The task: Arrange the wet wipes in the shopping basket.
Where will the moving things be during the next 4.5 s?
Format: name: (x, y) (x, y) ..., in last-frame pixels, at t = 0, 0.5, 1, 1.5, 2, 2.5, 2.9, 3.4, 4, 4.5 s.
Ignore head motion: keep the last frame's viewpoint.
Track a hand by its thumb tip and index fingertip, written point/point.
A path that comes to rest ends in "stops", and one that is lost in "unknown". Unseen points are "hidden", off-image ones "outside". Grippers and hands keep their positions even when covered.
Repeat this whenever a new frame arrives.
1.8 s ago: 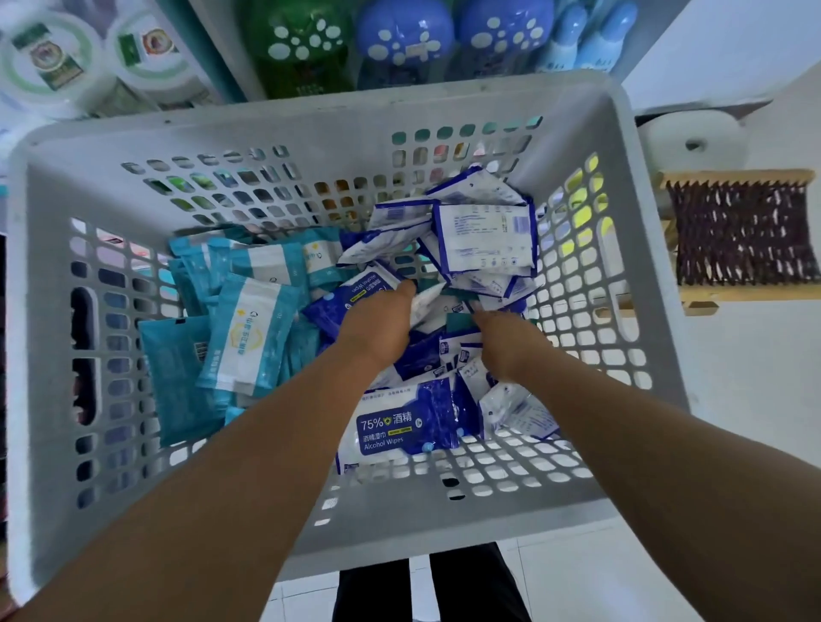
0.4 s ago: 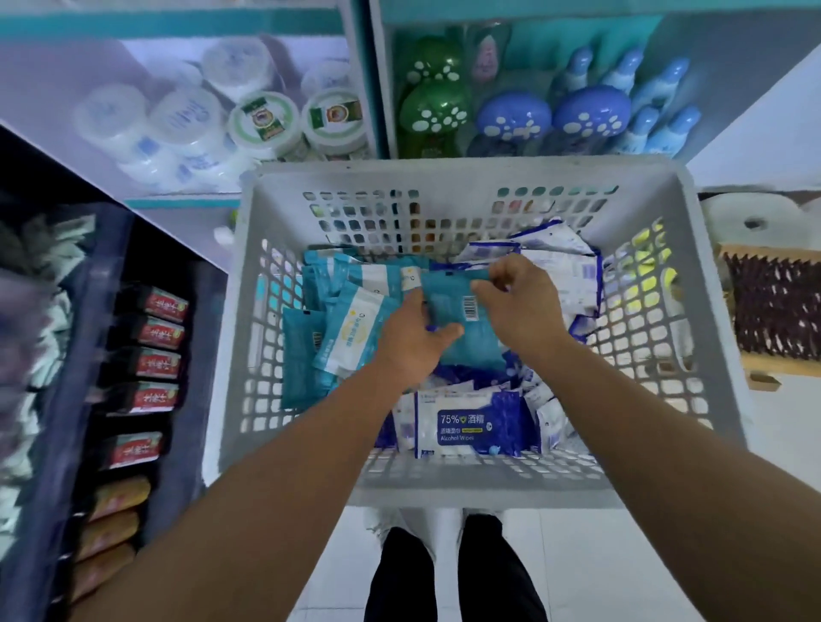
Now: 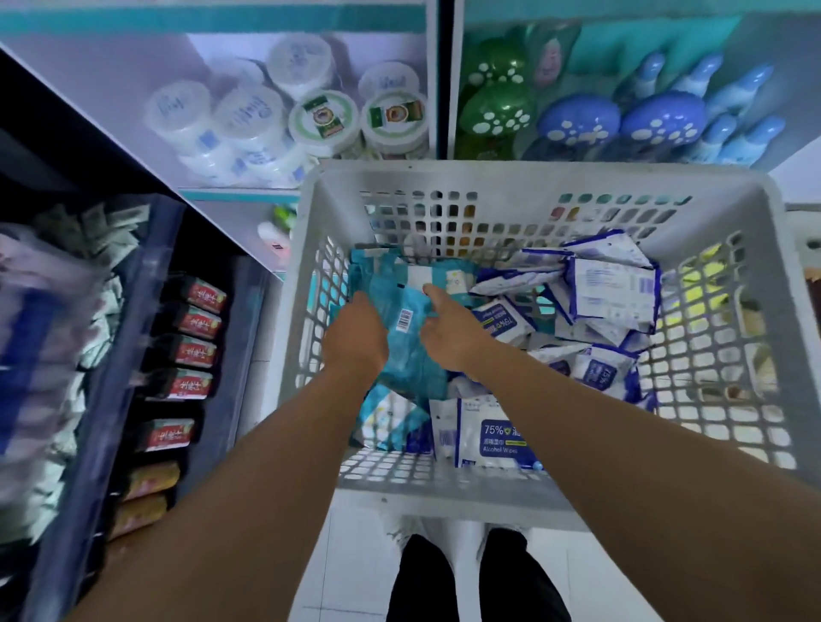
teal wet wipes pack: (408, 336) (386, 331) (386, 331) (386, 331) (386, 331) (386, 331) hidden hidden hidden hidden
teal wet wipes pack: hidden hidden hidden hidden (585, 376) (533, 331) (408, 296) (397, 300) (384, 313) (384, 313)
dark blue and white alcohol wipes pack: (500, 322) (505, 324) (481, 321) (498, 328) (498, 328) (498, 328) (498, 328) (499, 323) hidden hidden
left hand: (371, 324)/(364, 308) (475, 342)/(494, 301) (532, 342)/(543, 309) (551, 345)/(546, 324) (570, 387)/(572, 376) (512, 321)/(511, 311) (382, 302)/(376, 276) (395, 328)/(412, 291) (424, 352)/(441, 312) (475, 449)/(484, 383)
right hand: (422, 322)/(421, 288) (534, 364)/(525, 348) (585, 389)/(586, 387) (578, 385)/(606, 343) (590, 417)/(613, 413) (588, 410)/(603, 356) (535, 386)/(530, 337) (476, 381)/(470, 320) (571, 381)/(546, 370) (545, 426)/(530, 365)

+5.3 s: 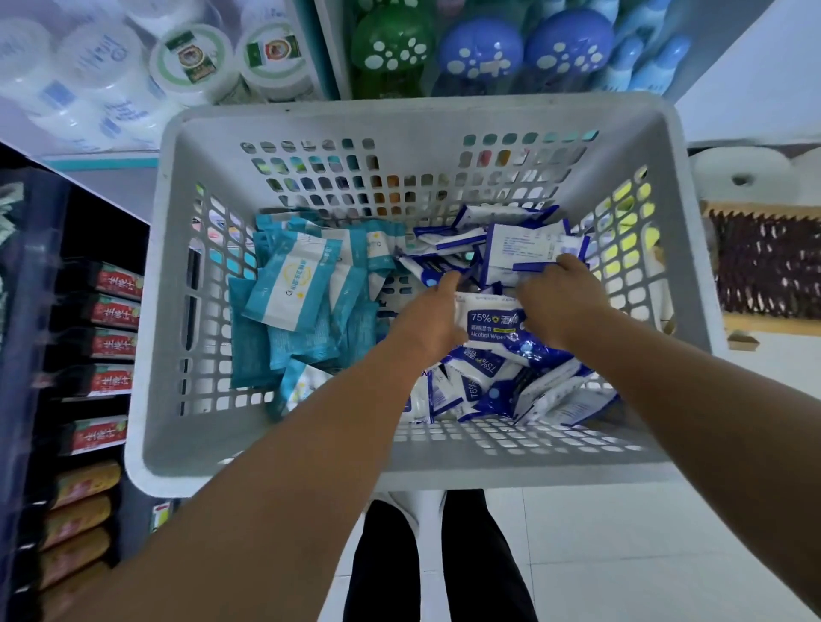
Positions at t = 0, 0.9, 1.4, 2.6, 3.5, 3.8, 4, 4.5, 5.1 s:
dark blue and white alcohol wipes pack: (503, 326) (535, 337) (535, 337) hidden hidden hidden hidden hidden hidden
dark blue and white alcohol wipes pack: (526, 251) (526, 251) (526, 251) (517, 220) (511, 205) stops
dark blue and white alcohol wipes pack: hidden (425, 283) (433, 288) (461, 324) (523, 325) stops
dark blue and white alcohol wipes pack: hidden hidden hidden hidden (451, 303) (443, 306) (439, 306) (433, 314) (401, 308)
left hand: (465, 332)/(456, 273) (388, 391)/(399, 309) (404, 380)/(399, 332) (459, 310)/(448, 308) (369, 354)/(382, 327) (363, 356)/(376, 323) (363, 360)/(370, 335) (366, 373)/(370, 340) (398, 305)/(386, 307)
right hand: (531, 312)/(529, 303) (429, 376)/(409, 314) (443, 350)/(431, 317) (528, 233)/(543, 196) (415, 351)/(402, 323) (407, 342)/(398, 320) (408, 349)/(397, 334) (404, 363)/(393, 360) (478, 305)/(472, 285)

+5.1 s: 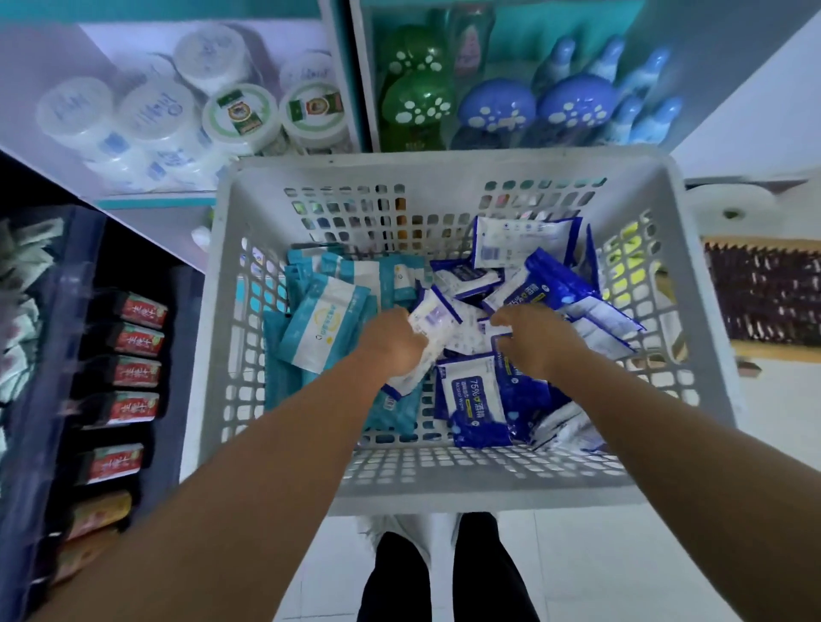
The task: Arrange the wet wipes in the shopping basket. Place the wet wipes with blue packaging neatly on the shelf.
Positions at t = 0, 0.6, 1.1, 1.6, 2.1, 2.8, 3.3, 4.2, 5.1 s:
stack of teal wet wipes packs: hidden hidden hidden hidden hidden (337, 310) (339, 317) (363, 306) (222, 191)
dark blue and white alcohol wipes pack: (426, 336) (448, 315) (448, 315) (448, 315) (448, 315) (448, 315) hidden hidden hidden
left hand: (424, 334)/(412, 335) (519, 366)/(521, 328) (508, 375)/(516, 326) (385, 381)/(373, 320) (338, 367)/(309, 310) (335, 356)/(314, 329) (349, 338)/(290, 336) (361, 323)/(316, 309) (223, 250)/(166, 229)
right hand: (500, 333)/(493, 314) (547, 350)/(553, 317) (551, 363)/(536, 332) (452, 366)/(445, 314) (376, 348)/(375, 304) (338, 340)/(354, 309) (358, 321)/(350, 306) (360, 305)/(377, 268) (202, 196)/(206, 147)

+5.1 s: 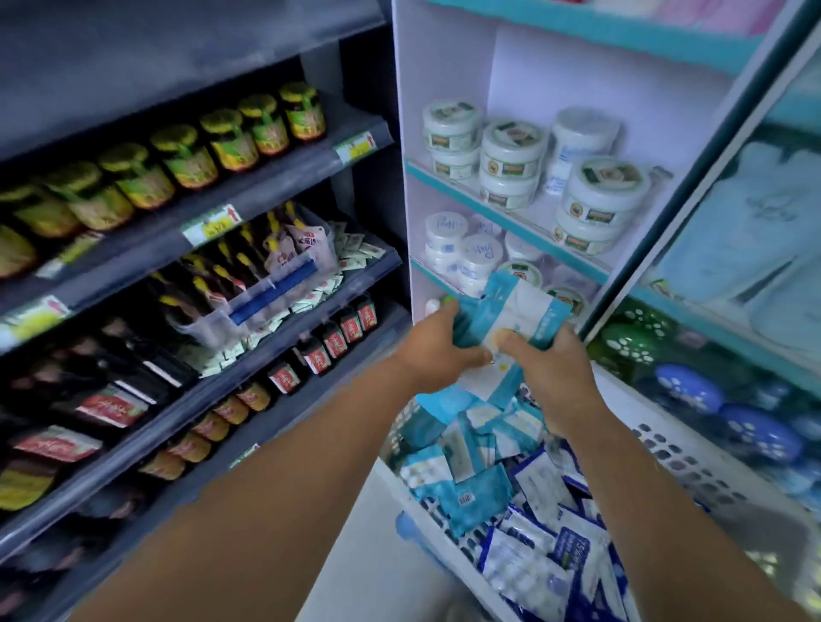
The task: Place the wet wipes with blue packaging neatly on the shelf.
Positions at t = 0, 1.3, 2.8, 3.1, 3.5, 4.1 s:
stack of teal wet wipes packs: (507, 333) outside outside outside outside outside
left hand: (489, 353)/(473, 328) outside outside outside outside outside
right hand: (501, 332)/(515, 315) outside outside outside outside outside

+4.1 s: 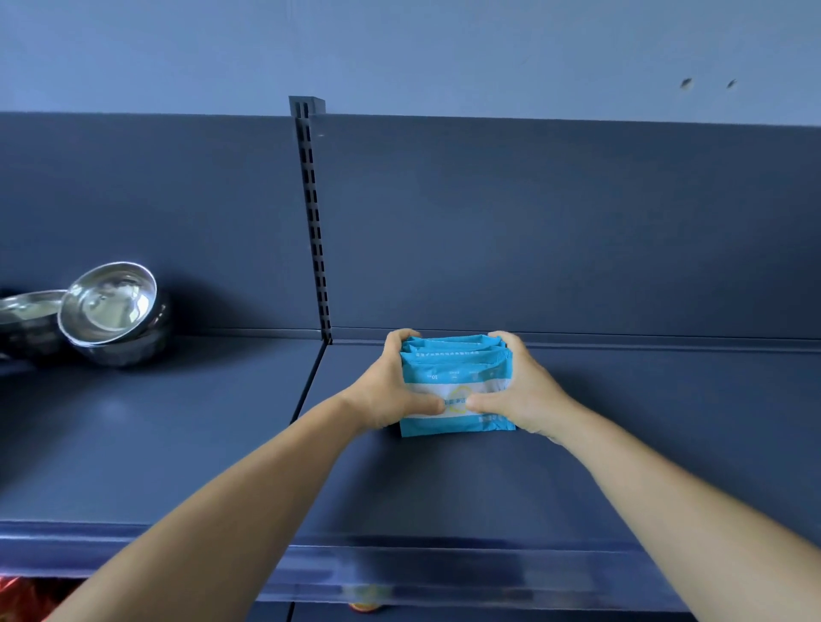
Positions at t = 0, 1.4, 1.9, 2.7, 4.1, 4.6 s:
stack of teal wet wipes packs: (457, 385) (421, 348) (417, 352) (426, 354) (429, 391) (432, 377)
left hand: (444, 403)/(425, 339) (416, 373)/(404, 316) (404, 378)/(384, 317) (407, 370)/(395, 318) (409, 387)/(402, 371) (366, 379)/(419, 375)
right hand: (463, 402)/(482, 336) (422, 381)/(450, 311) (437, 336)/(447, 309) (427, 332)/(439, 318) (453, 370)/(449, 362) (456, 424)/(458, 417)

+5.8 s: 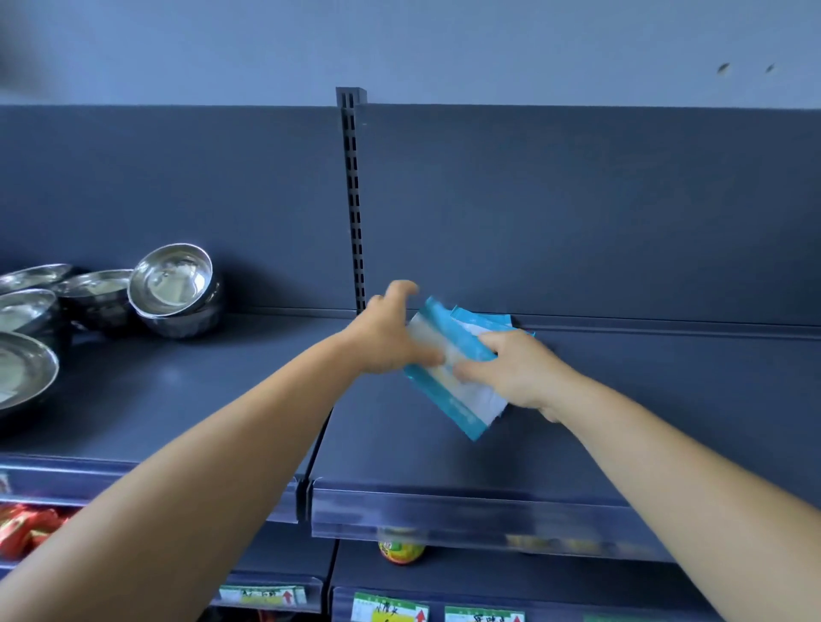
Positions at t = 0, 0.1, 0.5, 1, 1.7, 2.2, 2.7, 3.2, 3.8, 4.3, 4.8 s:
stack of teal wet wipes packs: (459, 368) (473, 345) (466, 365) (471, 349) (459, 323) (448, 319) (440, 311) (441, 314) (439, 318) stops
left hand: (446, 356)/(422, 300) (452, 340)/(424, 338) (436, 352)/(445, 344) (470, 357)/(424, 307) (447, 348)/(425, 288) (435, 339)/(412, 295) (428, 328)/(402, 289) (424, 336)/(406, 315) (422, 333)/(396, 306) (513, 389)/(495, 354) outside
right hand: (449, 363)/(464, 370) (472, 328)/(468, 330) (506, 350)/(538, 337) (486, 348)/(536, 322) (462, 336)/(480, 274) (452, 337)/(478, 307) (445, 325)/(473, 307) (446, 332)/(475, 316) (451, 338)/(484, 324) (528, 379)/(553, 342) outside

